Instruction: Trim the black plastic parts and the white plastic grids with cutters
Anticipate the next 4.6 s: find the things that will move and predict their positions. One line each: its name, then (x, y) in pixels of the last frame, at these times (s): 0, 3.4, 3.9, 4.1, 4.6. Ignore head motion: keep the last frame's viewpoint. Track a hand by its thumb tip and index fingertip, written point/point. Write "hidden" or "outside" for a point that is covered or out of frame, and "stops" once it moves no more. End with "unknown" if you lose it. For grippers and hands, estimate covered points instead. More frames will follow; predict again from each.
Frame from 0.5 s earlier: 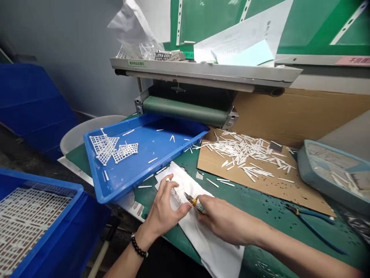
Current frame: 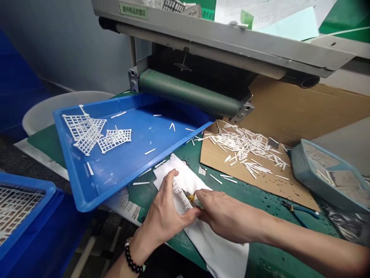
yellow-handled cutters: (191, 198) (228, 187) (232, 188) stops
white plastic grid: (108, 142) (119, 126) (170, 172) (171, 193) (186, 185)
left hand: (192, 209)/(177, 171) (117, 124)/(114, 123) (194, 156)/(183, 148) (197, 187)/(193, 175) (206, 183)/(199, 164)
right hand: (202, 212)/(202, 214) (232, 196)/(217, 189) (238, 195)/(222, 187) (238, 193)/(221, 187) (239, 192)/(222, 185)

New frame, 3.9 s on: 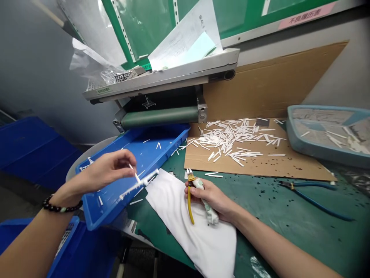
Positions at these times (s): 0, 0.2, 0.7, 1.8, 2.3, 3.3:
yellow-handled cutters: (191, 184) (191, 183) (192, 182) (176, 208) (176, 207) (179, 208)
white plastic grid: (139, 185) (151, 201) (170, 191) (157, 203) (156, 202) (159, 199)
left hand: (136, 170)/(133, 167) (158, 191)/(157, 183) (176, 187)/(168, 172) (175, 216)/(155, 185) stops
right hand: (190, 189)/(188, 186) (191, 187)/(189, 186) (192, 186)/(189, 184) (182, 222)/(183, 222) (182, 219)/(184, 222) (188, 218)/(178, 215)

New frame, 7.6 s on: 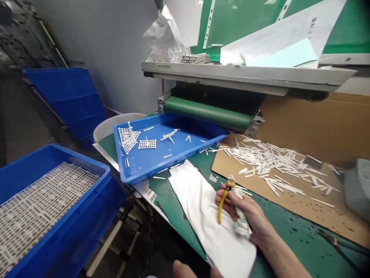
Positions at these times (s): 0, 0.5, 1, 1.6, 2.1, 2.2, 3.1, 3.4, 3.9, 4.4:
yellow-handled cutters: (229, 189) (234, 185) (239, 183) (288, 192) (234, 207) (226, 209) (210, 203) (209, 205) (207, 206) (208, 208)
white plastic grid: (169, 136) (169, 136) (175, 145) (172, 143) (190, 197) (192, 202) (205, 215) (206, 217) (203, 217) (195, 209)
right hand: (229, 194)/(225, 189) (235, 188)/(226, 186) (240, 185)/(229, 184) (281, 218)/(253, 195) unknown

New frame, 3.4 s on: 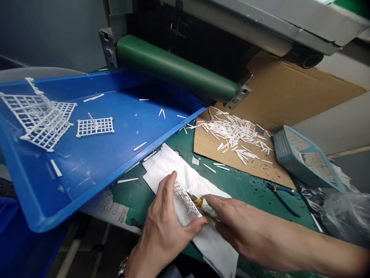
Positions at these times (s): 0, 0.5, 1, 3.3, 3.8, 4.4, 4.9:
yellow-handled cutters: (199, 202) (195, 201) (196, 202) hidden hidden (247, 191) (211, 206)
white plastic grid: (187, 200) (183, 201) (173, 194) hidden hidden hidden hidden
white plastic grid: (95, 126) (95, 126) (95, 126) (95, 126) (95, 127) (136, 117) (183, 193)
right hand: (219, 226)/(205, 216) (215, 223)/(200, 214) (210, 219)/(198, 211) unknown

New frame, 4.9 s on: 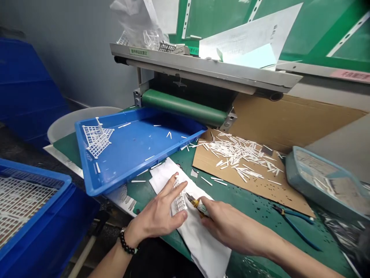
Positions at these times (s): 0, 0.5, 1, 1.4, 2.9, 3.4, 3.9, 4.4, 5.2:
yellow-handled cutters: (197, 204) (190, 200) (189, 203) (193, 195) hidden hidden (210, 187) (193, 205) (180, 202)
white plastic grid: (99, 143) (99, 143) (99, 143) (99, 143) (99, 143) (99, 143) (102, 140) (171, 201) (174, 202)
left hand: (183, 213)/(187, 183) (184, 208)/(175, 173) stops
right hand: (204, 217)/(206, 219) (197, 213)/(199, 215) (199, 222)/(188, 209) (196, 205)/(193, 203) unknown

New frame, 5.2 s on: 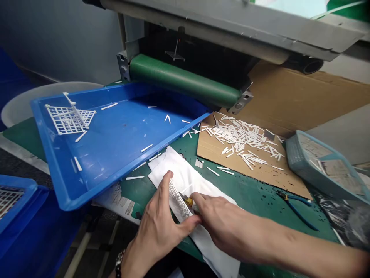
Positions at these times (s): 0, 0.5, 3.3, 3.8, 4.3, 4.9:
yellow-handled cutters: (189, 202) (190, 201) hidden hidden (210, 183) (215, 184)
white plastic grid: (64, 120) (64, 120) (71, 119) (61, 116) (162, 196) (180, 182)
left hand: (193, 215)/(169, 171) (194, 214)/(170, 170) (69, 134)/(63, 115) (34, 100)/(47, 98) (147, 177)/(160, 179) (193, 202)/(189, 167)
right hand: (217, 227)/(201, 222) (201, 216)/(189, 208) unknown

